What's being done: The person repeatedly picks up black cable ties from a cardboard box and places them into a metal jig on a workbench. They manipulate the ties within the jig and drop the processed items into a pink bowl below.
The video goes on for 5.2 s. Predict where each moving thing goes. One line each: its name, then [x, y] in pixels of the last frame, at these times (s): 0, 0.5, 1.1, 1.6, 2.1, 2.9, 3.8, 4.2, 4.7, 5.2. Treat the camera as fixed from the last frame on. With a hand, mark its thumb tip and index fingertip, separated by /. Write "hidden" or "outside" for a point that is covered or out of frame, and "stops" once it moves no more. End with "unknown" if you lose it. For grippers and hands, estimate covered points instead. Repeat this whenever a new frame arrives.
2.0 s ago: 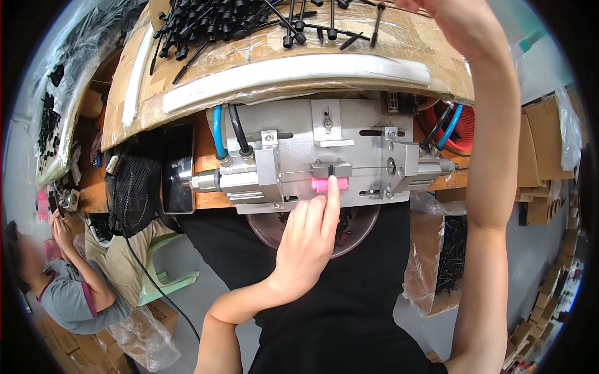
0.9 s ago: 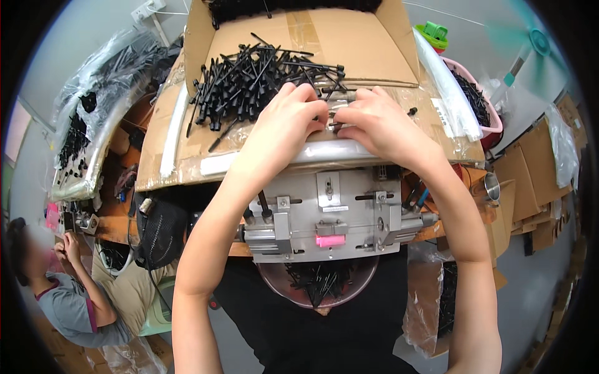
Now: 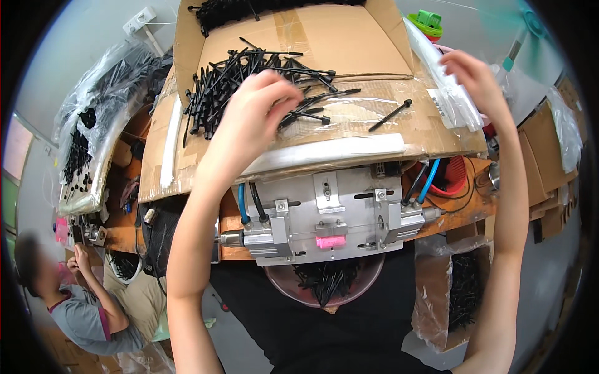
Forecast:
black plastic wand: [390, 115] [368, 98] [408, 93] [449, 153] [337, 233] hidden hidden hidden hidden hidden
black plastic wand: [329, 95] [331, 101] [301, 219] [337, 223] hidden hidden hidden hidden hidden hidden
black plastic wand: hidden hidden hidden hidden hidden [260, 100] [334, 225] [332, 225] hidden hidden
black plastic wand: hidden hidden hidden hidden hidden [312, 117] [431, 149] [409, 205] [335, 236] [332, 237]
black plastic wand: hidden hidden hidden hidden hidden hidden [279, 129] [279, 129] [280, 127] [278, 152]
left hand: [290, 107]/[292, 99] [299, 103]/[304, 90] [299, 261]/[302, 243] [329, 271]/[336, 236] [319, 279]/[312, 242] [268, 135]/[272, 123] [331, 271]/[334, 239] [329, 272]/[334, 238] [266, 141]/[269, 136] [274, 224]/[278, 179]
right hand: [449, 66]/[442, 63] [393, 85]/[383, 79] [420, 77]/[410, 62] [479, 185]/[464, 163] [334, 275]/[336, 243] [333, 97]/[316, 95] [491, 167]/[456, 146] [395, 251]/[405, 223] [334, 270]/[333, 238] [357, 97]/[362, 92]

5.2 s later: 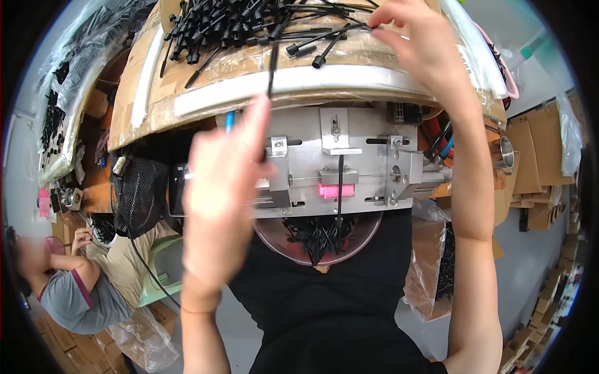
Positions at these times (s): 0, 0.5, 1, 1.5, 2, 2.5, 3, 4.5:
black plastic wand: [272, 73] [339, 172] hidden hidden hidden hidden hidden hidden
black plastic wand: [348, 17] [498, 92] [390, 182] hidden hidden hidden hidden hidden
black plastic wand: [330, 47] [330, 47] [330, 47] [330, 47] [319, 169] [333, 173] hidden hidden
black plastic wand: hidden hidden hidden hidden hidden [478, 125] [339, 191] [337, 184]
left hand: [262, 170]/[271, 108] [328, 229]/[342, 186] [296, 222]/[297, 179] [293, 39]/[297, 23] [327, 233]/[326, 193] [342, 228]/[340, 188] [361, 280]/[376, 250] [301, 230]/[289, 183]
right hand: [375, 24]/[381, 21] [481, 132]/[492, 106] [370, 222]/[375, 207] [494, 20]/[491, 11] outside [471, 193]/[485, 167] [387, 217]/[379, 205] [337, 233]/[339, 192]

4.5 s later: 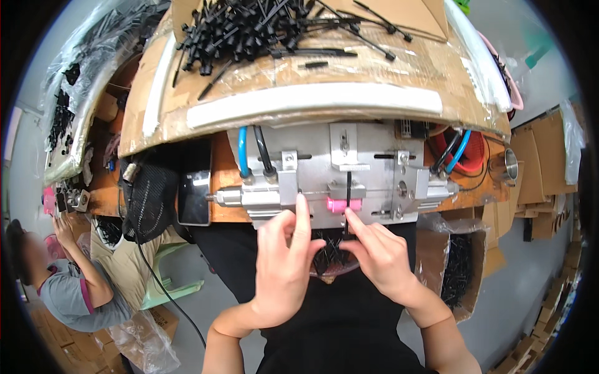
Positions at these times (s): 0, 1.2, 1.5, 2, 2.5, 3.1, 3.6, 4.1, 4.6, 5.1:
black plastic wand: hidden [334, 166] [352, 184] hidden hidden hidden hidden hidden hidden hidden
black plastic wand: hidden hidden [494, 55] [347, 205] [344, 201] hidden hidden hidden hidden hidden
black plastic wand: [314, 53] [314, 53] [314, 53] [314, 53] [310, 68] [350, 185] [349, 209] hidden hidden hidden
black plastic wand: hidden hidden hidden hidden hidden [484, 44] [358, 199] [346, 210] hidden hidden
black plastic wand: hidden [319, 57] [319, 57] [319, 57] [319, 57] [319, 57] [327, 60] [332, 168] [348, 187] hidden
black plastic wand: hidden hidden hidden hidden hidden [374, 48] [374, 48] [374, 48] [446, 95] [347, 198]
left hand: [312, 239]/[304, 194] [323, 227]/[334, 188] [343, 237]/[355, 200] [276, 68]/[280, 62] [276, 96]/[288, 85] [336, 239]/[351, 200] [307, 69]/[313, 60] [329, 238]/[335, 187] [348, 238]/[355, 198] [300, 49]/[308, 32]
right hand: [346, 244]/[350, 204] [440, 36]/[436, 25] [508, 94]/[493, 67] [338, 245]/[348, 216] [413, 106]/[405, 91] [505, 71]/[498, 58] [346, 241]/[357, 211] [367, 135]/[392, 100] [428, 156]/[440, 141] [341, 239]/[350, 213]

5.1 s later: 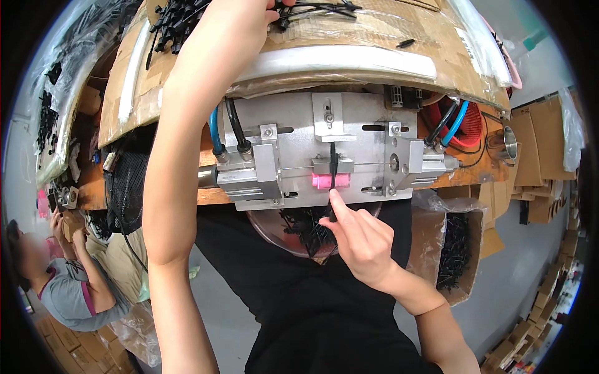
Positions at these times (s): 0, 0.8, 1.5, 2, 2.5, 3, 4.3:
black plastic wand: hidden [281, 42] [299, 132] [339, 159] hidden hidden hidden
black plastic wand: hidden hidden hidden [513, 70] [334, 175] [336, 181] hidden
black plastic wand: hidden hidden hidden hidden hidden [318, 19] [336, 175]
black plastic wand: hidden hidden outside outside outside outside [369, 177]
left hand: [274, 18]/outside [244, 67]/[259, 54] [300, 217]/[304, 157] [326, 219]/[342, 176] [294, 17]/[296, 3] [292, 12]/outside [330, 228]/[329, 182]
right hand: [329, 219]/[337, 191] [323, 19]/[342, 13] unknown

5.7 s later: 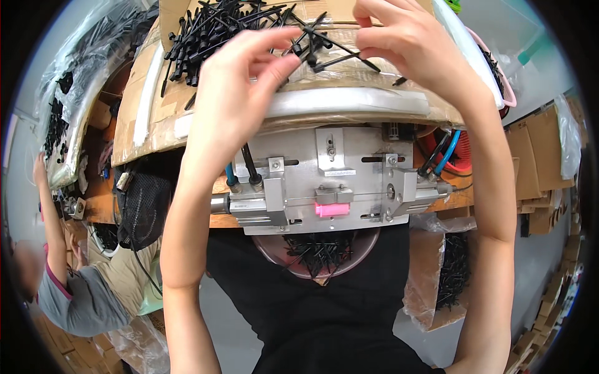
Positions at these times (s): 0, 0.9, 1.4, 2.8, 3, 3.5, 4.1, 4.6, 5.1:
black plastic wand: hidden [318, 194] [336, 188] hidden hidden hidden hidden hidden hidden
black plastic wand: hidden [383, 54] [503, 76] hidden hidden hidden hidden hidden hidden
black plastic wand: hidden hidden hidden hidden hidden [310, 165] [328, 192] hidden hidden
black plastic wand: hidden hidden hidden [334, 56] [329, 48] [473, 34] [436, 144] [334, 202] hidden
black plastic wand: hidden hidden hidden hidden hidden [322, 62] [322, 62] [347, 66] [334, 190]
left hand: [286, 60]/[298, 35] [315, 254]/[325, 219] [323, 245]/[338, 204] [327, 46]/[322, 38] outside/[305, 0] [306, 229]/[319, 196] [319, 244]/[329, 204] [317, 102]/[326, 80] [341, 241]/[341, 201]
right hand: [365, 46]/[370, 45] [344, 25]/[353, 29] [502, 124]/[494, 105] [357, 63]/[338, 50] [348, 72]/[327, 63] [498, 29]/[467, 17] [401, 223]/[414, 205] [329, 243]/[332, 210] [367, 248]/[387, 202]

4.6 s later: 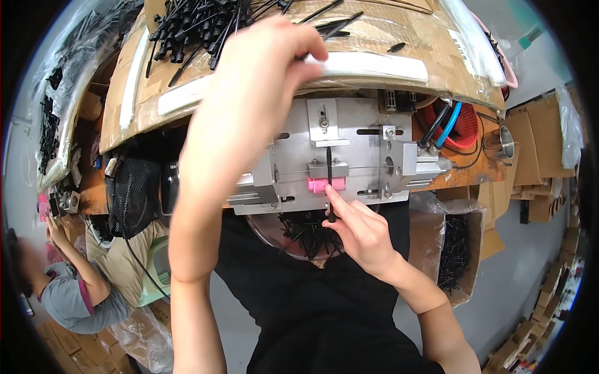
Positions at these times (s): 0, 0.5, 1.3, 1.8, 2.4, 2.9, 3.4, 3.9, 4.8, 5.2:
black plastic wand: [337, 28] [329, 164] hidden hidden hidden hidden hidden hidden hidden hidden
black plastic wand: hidden [292, 41] [290, 30] [310, 128] hidden hidden hidden hidden hidden hidden
black plastic wand: hidden hidden hidden [494, 12] [375, 186] [330, 178] hidden hidden hidden hidden
black plastic wand: hidden hidden hidden [274, 32] [274, 32] [294, 38] [330, 167] [325, 196] hidden hidden
black plastic wand: hidden hidden hidden hidden hidden hidden hidden [234, 35] [324, 164] [328, 165]
left hand: [307, 69]/[316, 45] [338, 220]/[336, 176] [251, 67]/[274, 52] [294, 198]/[317, 182] [312, 204]/[326, 152] [259, 73]/[282, 49] [327, 223]/[332, 182] [210, 70]/[216, 52] [329, 225]/[331, 183] [326, 222]/[333, 179]
right hand: [325, 222]/[327, 185] [366, 226]/[387, 176] outside [513, 26]/[489, 2] [370, 220]/[378, 199] [325, 226]/[331, 184] [373, 221]/[396, 174] [353, 58]/[353, 37] outside [417, 170]/[441, 139]

